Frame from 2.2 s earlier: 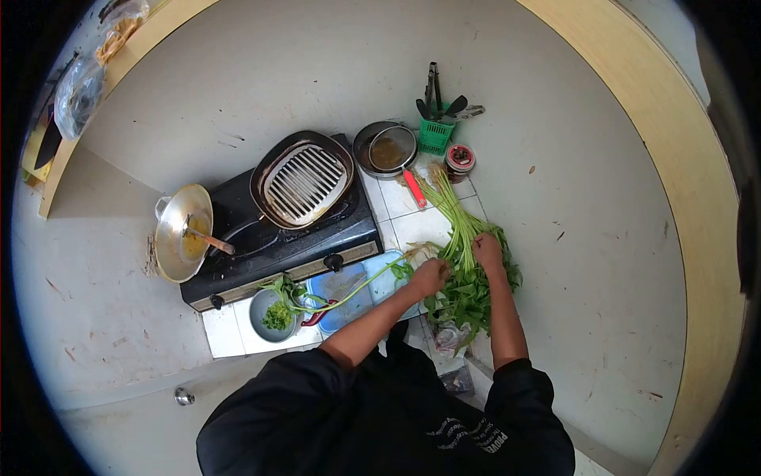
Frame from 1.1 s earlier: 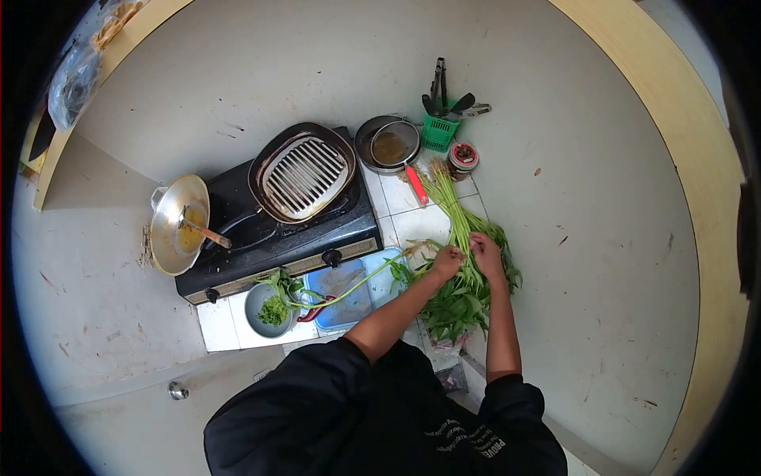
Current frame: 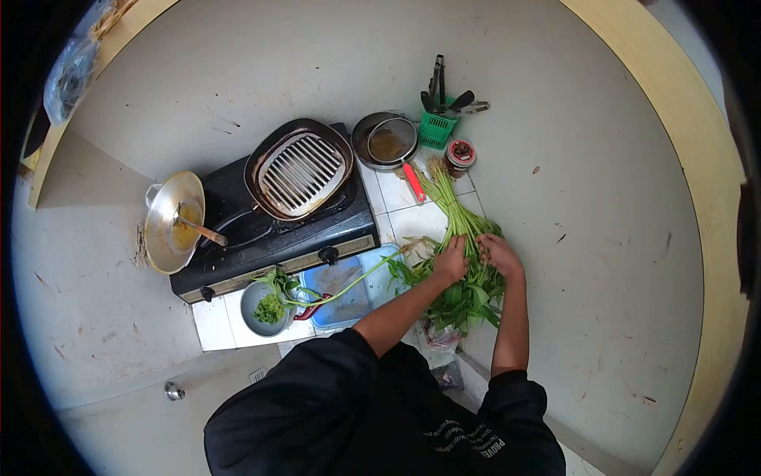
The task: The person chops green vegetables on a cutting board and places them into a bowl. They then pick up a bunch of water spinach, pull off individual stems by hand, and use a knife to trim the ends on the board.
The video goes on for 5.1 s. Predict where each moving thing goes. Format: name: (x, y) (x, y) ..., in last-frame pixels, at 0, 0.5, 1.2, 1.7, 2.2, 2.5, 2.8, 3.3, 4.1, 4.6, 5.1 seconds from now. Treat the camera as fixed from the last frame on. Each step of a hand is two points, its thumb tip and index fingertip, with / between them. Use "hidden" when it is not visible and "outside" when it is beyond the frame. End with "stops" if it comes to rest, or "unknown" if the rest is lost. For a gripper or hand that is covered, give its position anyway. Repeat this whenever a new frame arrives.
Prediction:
leafy water spinach stems: hidden hidden hidden hidden hidden hidden hidden hidden (445, 273) (391, 270) (304, 247)
left hand: (463, 259)/(463, 230) (465, 258)/(465, 233) (478, 284)/(469, 274) (468, 283)/(462, 270) (450, 238)/(446, 237) (446, 233)/(443, 236) (445, 234)/(440, 233) (456, 248)/(451, 246) (460, 283)/(456, 278) (412, 254)/(416, 247) (308, 231)/(316, 219)
right hand: (481, 235)/(475, 240) (496, 224)/(482, 218) (480, 222)/(469, 221) (481, 225)/(475, 224) (463, 242)/(483, 225) (461, 237)/(468, 213) (462, 238)/(466, 215) (465, 236)/(468, 215) (466, 230)/(468, 215) (464, 230)/(469, 215) (448, 234)/(458, 217)

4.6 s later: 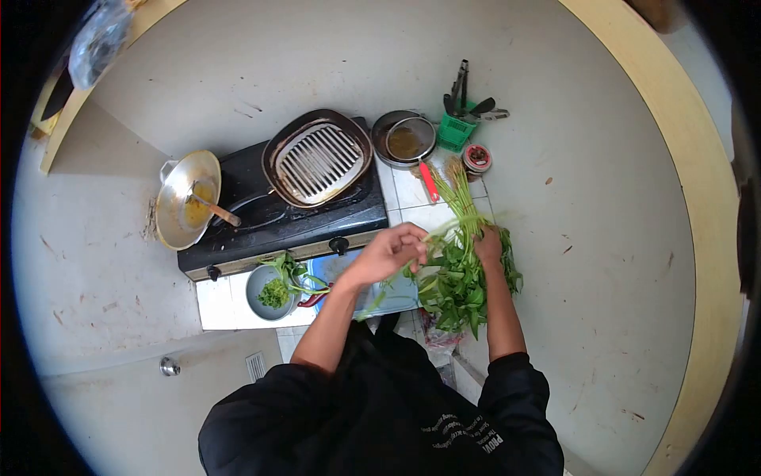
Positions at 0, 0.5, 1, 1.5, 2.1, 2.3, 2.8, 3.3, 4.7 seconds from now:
water spinach stem: (327, 290) (327, 290) (327, 290) (327, 290) (318, 287) (291, 273) (319, 275) (317, 277) (326, 283)
leafy water spinach stems: (402, 264) (320, 233) (324, 245) (330, 258) (313, 264) (316, 268) (331, 272) stops
left hand: (424, 250)/(428, 244) (327, 218)/(335, 208) (339, 229)/(349, 224) (344, 254)/(352, 248) (331, 259)/(340, 252) (336, 264)/(343, 256) (335, 280)/(342, 269) (355, 267)/(349, 257) (381, 248)/(379, 249)
right hand: (474, 234)/(480, 219) (458, 236)/(469, 220) (454, 276)/(454, 273) (385, 277)/(391, 274) (357, 252)/(355, 251) (371, 260)/(368, 260) (379, 261)/(373, 262) (388, 252)/(383, 255) (384, 257)/(379, 256)

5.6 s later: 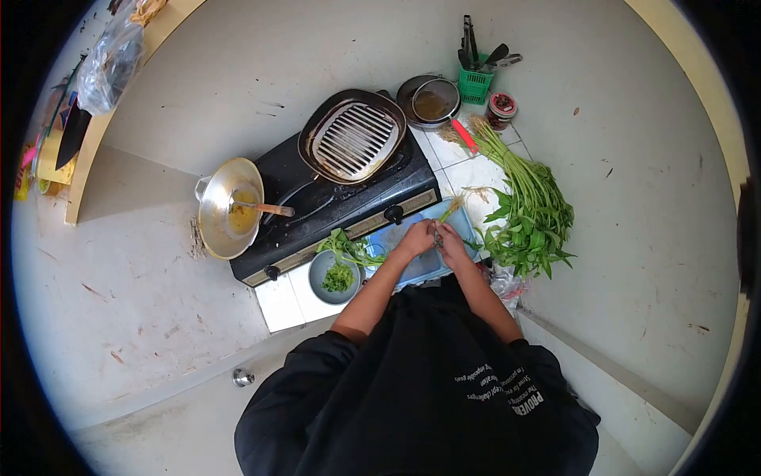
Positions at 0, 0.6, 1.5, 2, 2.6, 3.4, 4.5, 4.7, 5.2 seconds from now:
water spinach stem: (392, 253) (350, 229) (356, 267) (365, 273) (364, 272) (365, 271) (372, 257) stops
leafy water spinach stems: (391, 252) (349, 227) (355, 265) (364, 271) (364, 270) (364, 269) (373, 249) stops
knife with red and black handle: hidden (398, 258) (448, 254) (434, 263) (432, 263) (432, 262) (473, 255) (470, 255) (481, 251)
brown spinach root ends: hidden hidden hidden hidden hidden (431, 230) (431, 230) (444, 230) (446, 217)
left hand: (434, 225)/(435, 226) (388, 199)/(386, 198) (393, 245)/(392, 244) (403, 248)/(401, 245) (404, 249)/(402, 245) (399, 253)/(401, 245) (415, 232)/(417, 213) (438, 233)/(434, 215) (445, 224)/(443, 216)
right hand: (437, 218)/(431, 221) (391, 262)/(391, 275) (440, 265)/(439, 271) (436, 273)/(441, 270) (433, 273)/(441, 271) (432, 271)/(442, 270) (470, 262)/(474, 260) (468, 262)/(471, 256) (478, 260)/(479, 263)

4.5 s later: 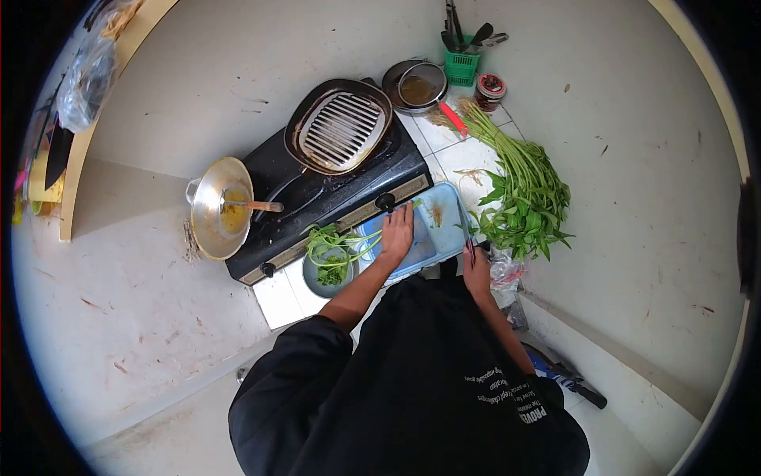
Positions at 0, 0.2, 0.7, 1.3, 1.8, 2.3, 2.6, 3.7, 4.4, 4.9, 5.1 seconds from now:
knife with red and black handle: (468, 239) (466, 239) (477, 235) (484, 231) (473, 235) (467, 230) (454, 213) (419, 210) (408, 217) stops
brown spinach root ends: (436, 214) (436, 215) (439, 203) (474, 176) stops
left hand: (408, 219)/(409, 200) (432, 219)/(426, 200) (438, 209)/(436, 201) (454, 181)/(445, 173) (449, 200)/(440, 199) (450, 186)/(445, 180) (403, 230)/(397, 221) (382, 244)/(386, 236) (385, 236)/(385, 232) (379, 240)/(377, 234) (376, 238)/(375, 231)
right hand: (466, 247)/(470, 244) (464, 246)/(467, 241) (474, 244)/(475, 248) (480, 241)/(480, 241) (470, 239)/(472, 240) (464, 235)/(468, 239) (453, 225)/(459, 224) (430, 211)/(424, 202) (413, 216)/(413, 204) (425, 222)/(424, 219) (433, 227)/(429, 223)

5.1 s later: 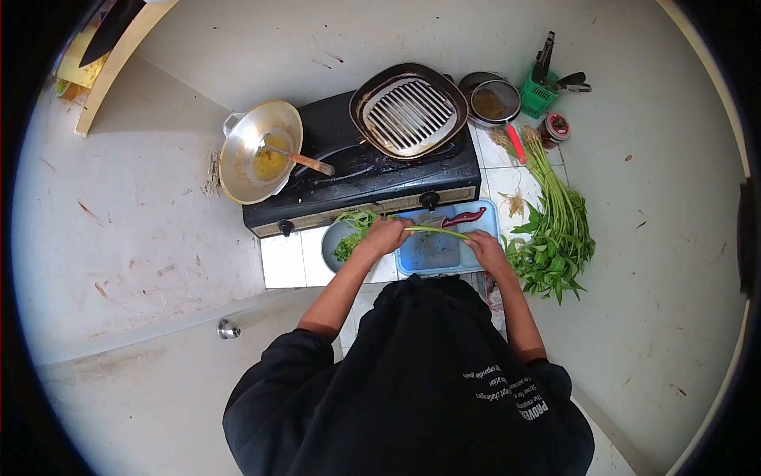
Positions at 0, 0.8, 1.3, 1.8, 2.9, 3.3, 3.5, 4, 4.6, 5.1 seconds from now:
water spinach stem: (402, 230) (434, 205) (431, 218) (427, 215) (435, 221) stops
leafy water spinach stems: (402, 228) (439, 221) (403, 208) (388, 217) (511, 252) (515, 259) stops
left hand: (411, 232)/(412, 225) (447, 235)/(445, 220) (399, 194)/(417, 197) (392, 220)/(409, 219) (487, 262)/(490, 253) (499, 271)/(498, 264) (498, 274)/(502, 260) (501, 271)/(502, 267) (495, 263)/(493, 262) (474, 250)/(471, 248)
right hand: (468, 239)/(466, 235) (491, 242)/(483, 238) (466, 241)/(468, 230) (456, 223)/(452, 219) (506, 258)/(500, 260) (514, 271)/(508, 272) (507, 269)/(502, 270) (516, 265)/(510, 270) (509, 263)/(505, 266) (514, 265)/(509, 264)

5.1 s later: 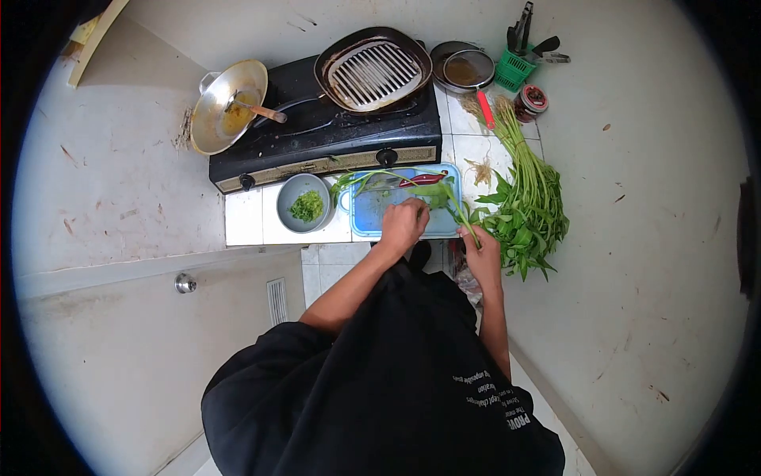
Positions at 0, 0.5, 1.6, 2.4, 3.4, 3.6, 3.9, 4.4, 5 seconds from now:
leafy water spinach stems: (466, 220) (468, 208) (470, 204) (469, 208) (484, 197) (478, 197) (473, 202) (475, 208) (483, 203)
left hand: (426, 208)/(424, 207) (440, 196)/(436, 183) (430, 185)/(431, 182) (407, 178)/(405, 182) (444, 195)/(441, 179) (450, 189)/(448, 170) (448, 190)/(449, 181) (452, 201)/(452, 196) (434, 189)/(435, 186)
right hand: (467, 225)/(464, 225) (472, 225)/(464, 225) (483, 217)/(471, 219) (477, 221)/(468, 221) (500, 222)/(479, 227) (493, 221)/(471, 230) (486, 224)/(464, 233) (495, 225)/(473, 235) (502, 227)/(478, 237)

